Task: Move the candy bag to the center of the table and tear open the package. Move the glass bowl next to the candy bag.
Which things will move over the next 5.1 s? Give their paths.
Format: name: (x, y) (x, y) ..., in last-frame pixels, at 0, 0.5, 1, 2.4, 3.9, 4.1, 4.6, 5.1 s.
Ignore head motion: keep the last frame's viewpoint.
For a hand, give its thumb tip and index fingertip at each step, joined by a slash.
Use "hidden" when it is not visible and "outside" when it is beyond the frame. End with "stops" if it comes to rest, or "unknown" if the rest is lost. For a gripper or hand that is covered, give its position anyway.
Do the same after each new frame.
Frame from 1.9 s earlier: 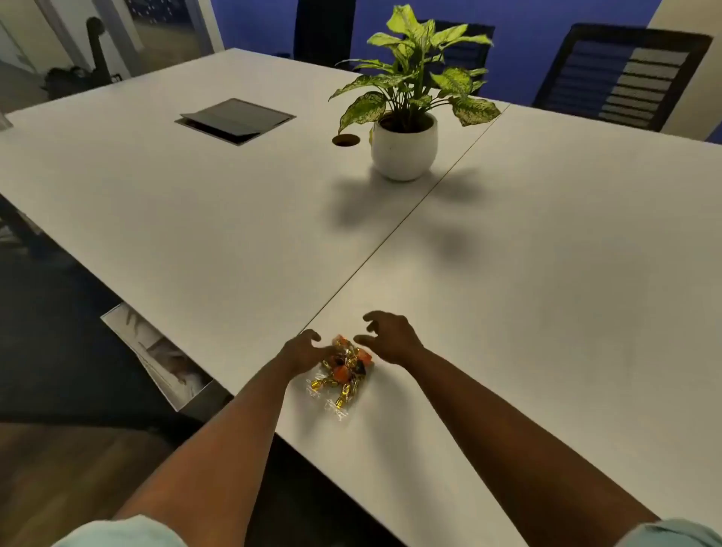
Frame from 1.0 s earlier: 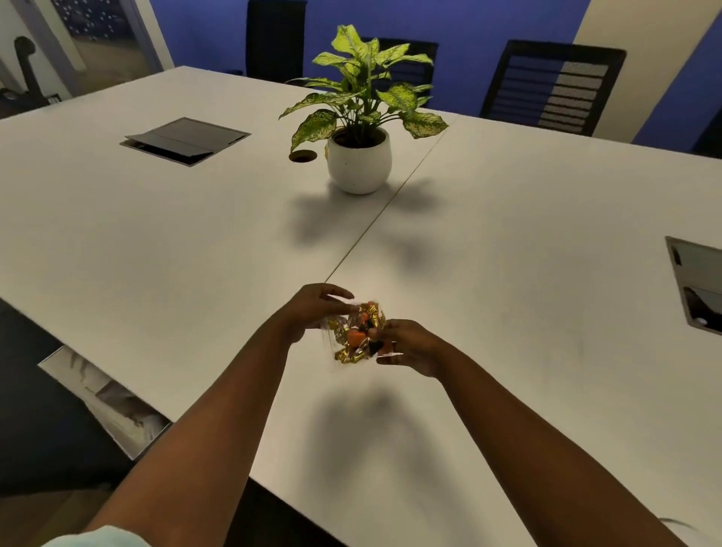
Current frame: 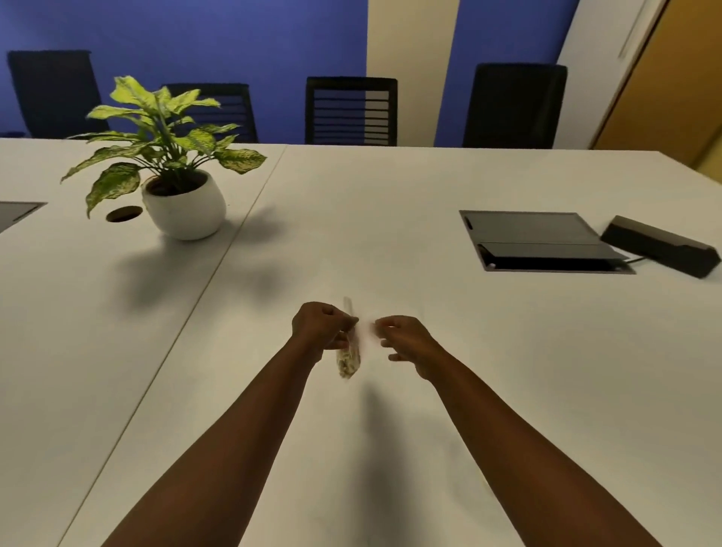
clear plastic candy bag: (349, 347) (374, 361) (389, 362) (389, 356) (402, 345) (400, 351) (407, 358) (382, 343)
glass bowl: hidden hidden (515, 454) (515, 454) (515, 454) (515, 454) (524, 465) (447, 388)
gold and orange wrapped candies: (349, 360) (374, 368) (389, 371) (387, 367) (400, 357) (395, 363) (402, 369) (377, 356)
left hand: (356, 320)/(349, 325) (379, 319)/(371, 329) (388, 319)/(384, 333) (390, 323)/(391, 340) (381, 329)/(386, 339) (385, 330)/(388, 338) (392, 335)/(396, 345) (370, 321)/(370, 329)
right hand: (368, 325)/(373, 327) (380, 327)/(375, 330) (378, 336)/(384, 337) (396, 329)/(390, 338) (423, 324)/(426, 327) (433, 340)/(429, 339) (504, 443)/(490, 436) (465, 381)/(455, 384)

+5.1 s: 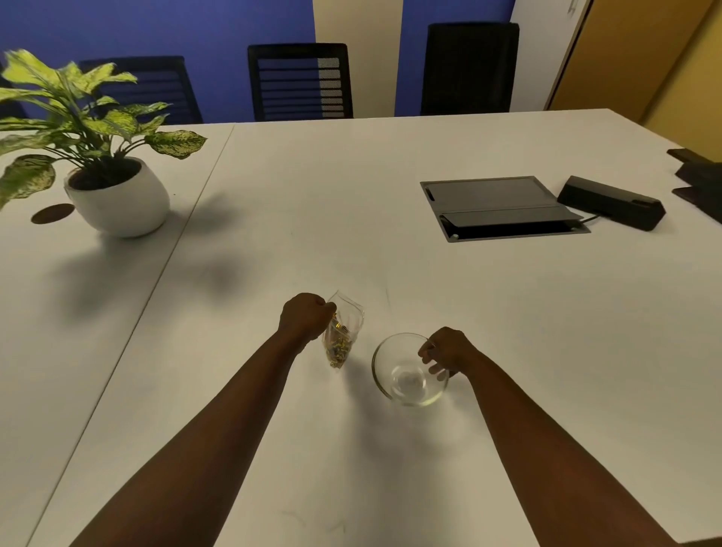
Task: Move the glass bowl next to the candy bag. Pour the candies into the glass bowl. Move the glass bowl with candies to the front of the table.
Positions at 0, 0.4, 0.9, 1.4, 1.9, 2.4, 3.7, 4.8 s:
clear plastic candy bag: (342, 329) (326, 320) (345, 305) (389, 295) (398, 325) (385, 334) (312, 327) (318, 385)
glass bowl: (410, 369) (384, 350) (382, 348) (381, 351) (381, 351) (381, 351) (381, 351) (373, 312)
gold and orange wrapped candies: (338, 343) (321, 332) (340, 312) (393, 304) (404, 325) (383, 356) (383, 356) (375, 324)
left hand: (328, 307)/(327, 316) (309, 296)/(311, 306) (327, 277)/(333, 284) (363, 272)/(372, 272) (366, 327)/(375, 320) (365, 342)/(372, 331) (296, 344)/(301, 342) (334, 304)/(344, 316)
right hand: (430, 356)/(422, 361) (411, 350)/(405, 350) (398, 330)/(409, 347) (397, 297)/(383, 304) (402, 331)/(411, 307) (400, 339)/(395, 316) (407, 324)/(421, 320) (392, 332)/(397, 324)

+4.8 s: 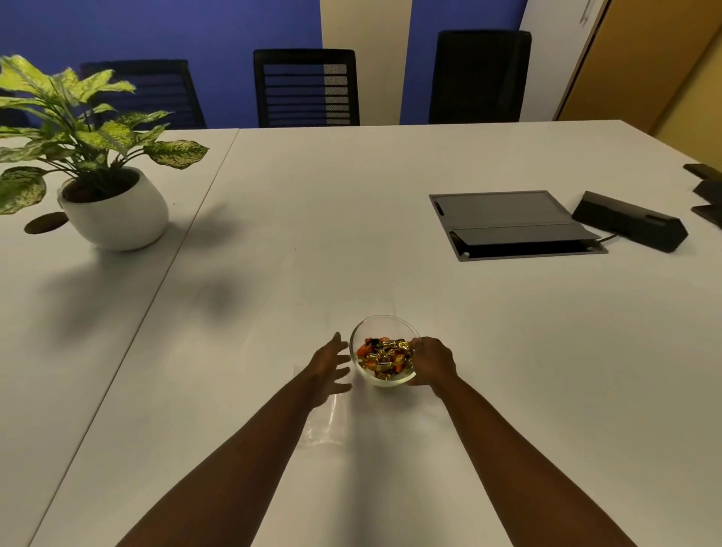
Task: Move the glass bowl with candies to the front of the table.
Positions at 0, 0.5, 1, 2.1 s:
glass bowl: (385, 351) (368, 274) (355, 217) (347, 219)
gold and orange wrapped candies: (385, 356) (369, 289) (357, 233) (348, 231)
left hand: (340, 335)/(350, 346) (339, 269)/(353, 284) (337, 226)/(344, 231) (322, 223)/(327, 229)
right hand: (402, 366)/(407, 356) (397, 274)/(390, 285) (380, 221)/(375, 233) (369, 218)/(367, 229)

